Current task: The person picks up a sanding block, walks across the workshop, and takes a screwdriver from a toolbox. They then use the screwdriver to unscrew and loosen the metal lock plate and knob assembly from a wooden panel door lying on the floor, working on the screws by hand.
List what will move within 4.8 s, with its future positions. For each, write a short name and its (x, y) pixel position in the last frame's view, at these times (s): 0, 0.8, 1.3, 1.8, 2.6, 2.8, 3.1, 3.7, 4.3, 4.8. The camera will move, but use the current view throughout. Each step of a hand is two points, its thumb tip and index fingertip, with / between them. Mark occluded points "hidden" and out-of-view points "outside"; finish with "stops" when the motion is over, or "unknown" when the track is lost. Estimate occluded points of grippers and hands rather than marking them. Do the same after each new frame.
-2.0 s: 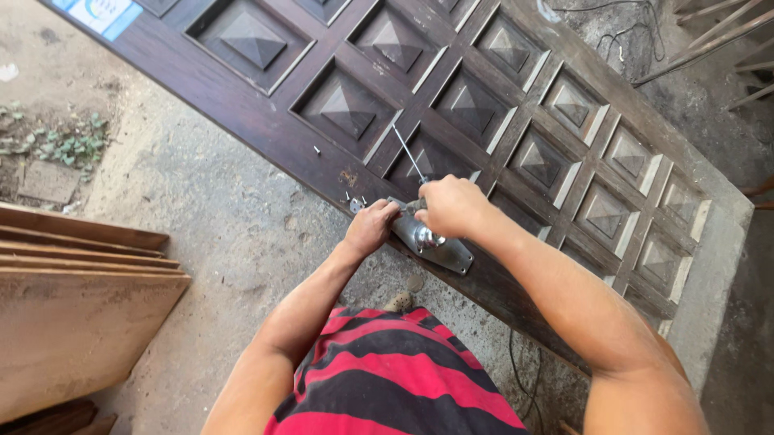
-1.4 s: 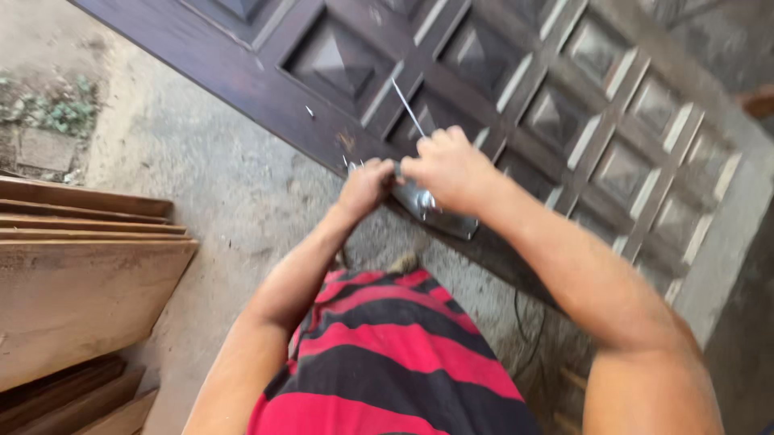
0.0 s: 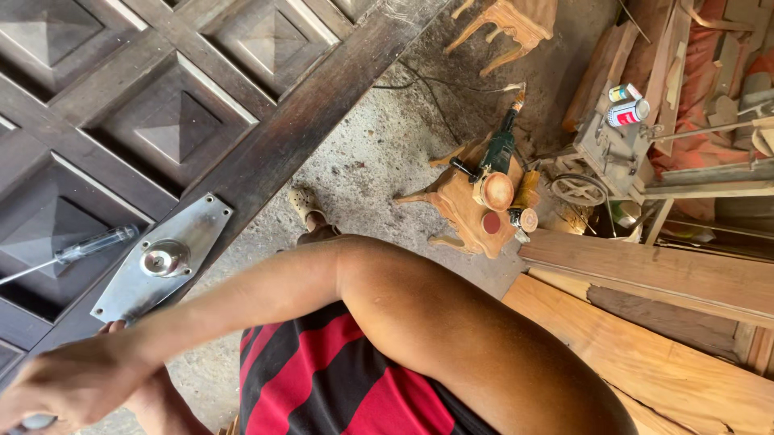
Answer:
black and orange handled screwdriver: (34, 422) (15, 371) (4, 343) (21, 342) (20, 352) (20, 356) (19, 361) (32, 347) (43, 336) (38, 304)
left hand: (107, 321)/(94, 312) (95, 303)/(72, 304) (97, 324)/(92, 308) (89, 321)/(79, 318) (101, 319)/(90, 317) (104, 317)/(91, 316) (100, 310)/(85, 318) (91, 310)/(80, 317) (108, 316)/(101, 310) (97, 307)/(92, 310)
right hand: outside (23, 350)/(30, 298) (28, 352)/outside outside/(7, 306) (35, 359)/(25, 330) unknown

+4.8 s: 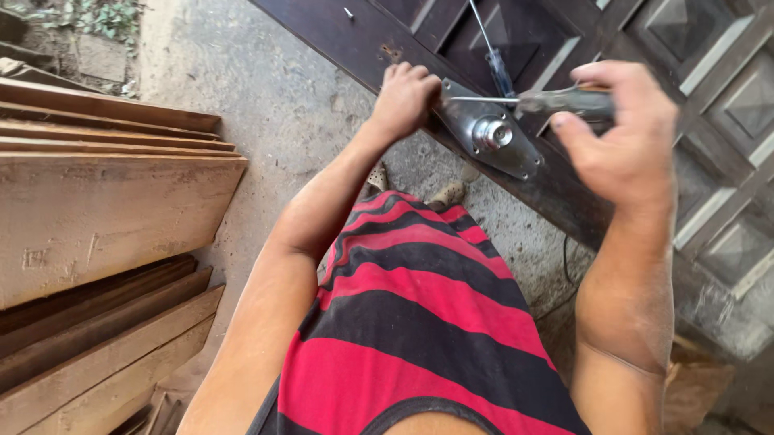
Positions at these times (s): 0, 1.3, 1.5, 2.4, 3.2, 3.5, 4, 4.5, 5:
black and orange handled screwdriver: (532, 101) (531, 166) (528, 172) (565, 254) (603, 237) (605, 236) (540, 179) (517, 239) (420, 234)
diamond-shaped metal lock plate: (486, 130) (502, 129) (499, 134) (560, 178) (629, 173) (643, 177) (629, 185) (629, 185) hidden
right hand: (565, 117)/(587, 83) (502, 174)/(532, 137) (507, 179)/(536, 139) (554, 247)/(558, 229) (586, 237)/(603, 222) (588, 233)/(603, 221) (520, 179)/(539, 151) (553, 239)/(560, 242) (412, 261)/(412, 251)

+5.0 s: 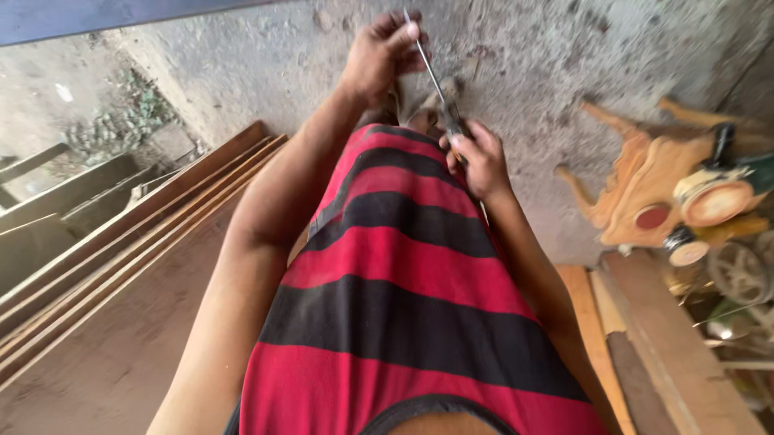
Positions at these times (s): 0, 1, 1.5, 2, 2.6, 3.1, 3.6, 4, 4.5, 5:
black and orange handled screwdriver: (441, 97) (424, 89) (421, 89) (423, 74) (422, 79) (427, 78) (429, 77) (427, 79) (429, 90) (440, 80)
left hand: (424, 13)/(432, 3) outside outside (448, 78)/(441, 83) (438, 102)/(452, 79) (437, 107)/(451, 75) (443, 103)/(448, 75) (420, 24)/(434, 3) outside outside
right hand: (452, 134)/(447, 122) (422, 111)/(419, 93) (435, 118)/(429, 94) (435, 127)/(441, 110) (438, 128)/(422, 121) (445, 129)/(440, 120) (444, 128)/(455, 113) (440, 129)/(465, 109) (422, 129)/(421, 123) (433, 118)/(450, 104)

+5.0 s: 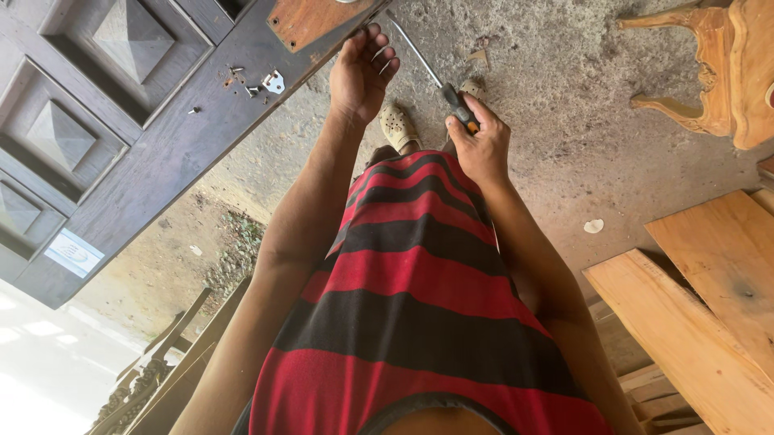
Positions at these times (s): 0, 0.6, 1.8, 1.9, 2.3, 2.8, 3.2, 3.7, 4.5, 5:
black and orange handled screwdriver: (438, 81) (438, 74) (436, 77) (437, 79) (430, 82) (413, 98) (413, 96) (419, 92) (426, 76) (439, 81)
small metal screw: hidden (376, 45) hidden hidden (222, 87) stops
left hand: (360, 21)/(377, 17) (371, 47)/(386, 48) (210, 88)/(197, 74) (281, 73)/(279, 69) (398, 37)/(407, 33) (383, 54)/(383, 33) (376, 56)/(369, 30) (378, 54)/(385, 45) (443, 79)/(435, 73) (448, 94)/(454, 67)
right hand: (449, 116)/(459, 96) (453, 114)/(467, 87) (453, 110)/(455, 88) (456, 109)/(455, 90) (452, 113)/(445, 95) (431, 135)/(432, 109) (432, 131)/(427, 108) (431, 132)/(442, 96) (456, 114)/(468, 101) (464, 117)/(466, 105)

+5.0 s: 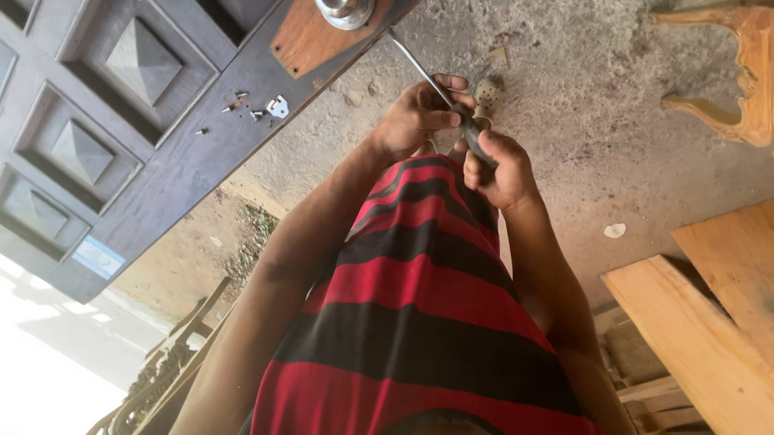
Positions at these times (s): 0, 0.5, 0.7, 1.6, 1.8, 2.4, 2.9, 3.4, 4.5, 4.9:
black and orange handled screwdriver: (447, 100) (447, 103) (452, 101) (461, 94) (463, 91) outside outside outside outside outside
small metal screw: (391, 31) (391, 31) (391, 30) (395, 24) (397, 22) (398, 16) (396, 14) (395, 12) hidden hidden
left hand: (455, 118)/(463, 88) (462, 123)/(467, 90) (474, 118)/(472, 94) (404, 14)/(413, 9) (411, 1)/(415, 5) (392, 11)/outside (385, 6)/outside (391, 7)/outside (303, 100)/(298, 95) (263, 106)/(241, 106)
right hand: (472, 138)/(475, 125) (477, 139)/(470, 138) (479, 140)/(483, 128) (495, 125)/(496, 99) (486, 130)/(493, 94) (624, 29)/(608, 10) outside outside unknown

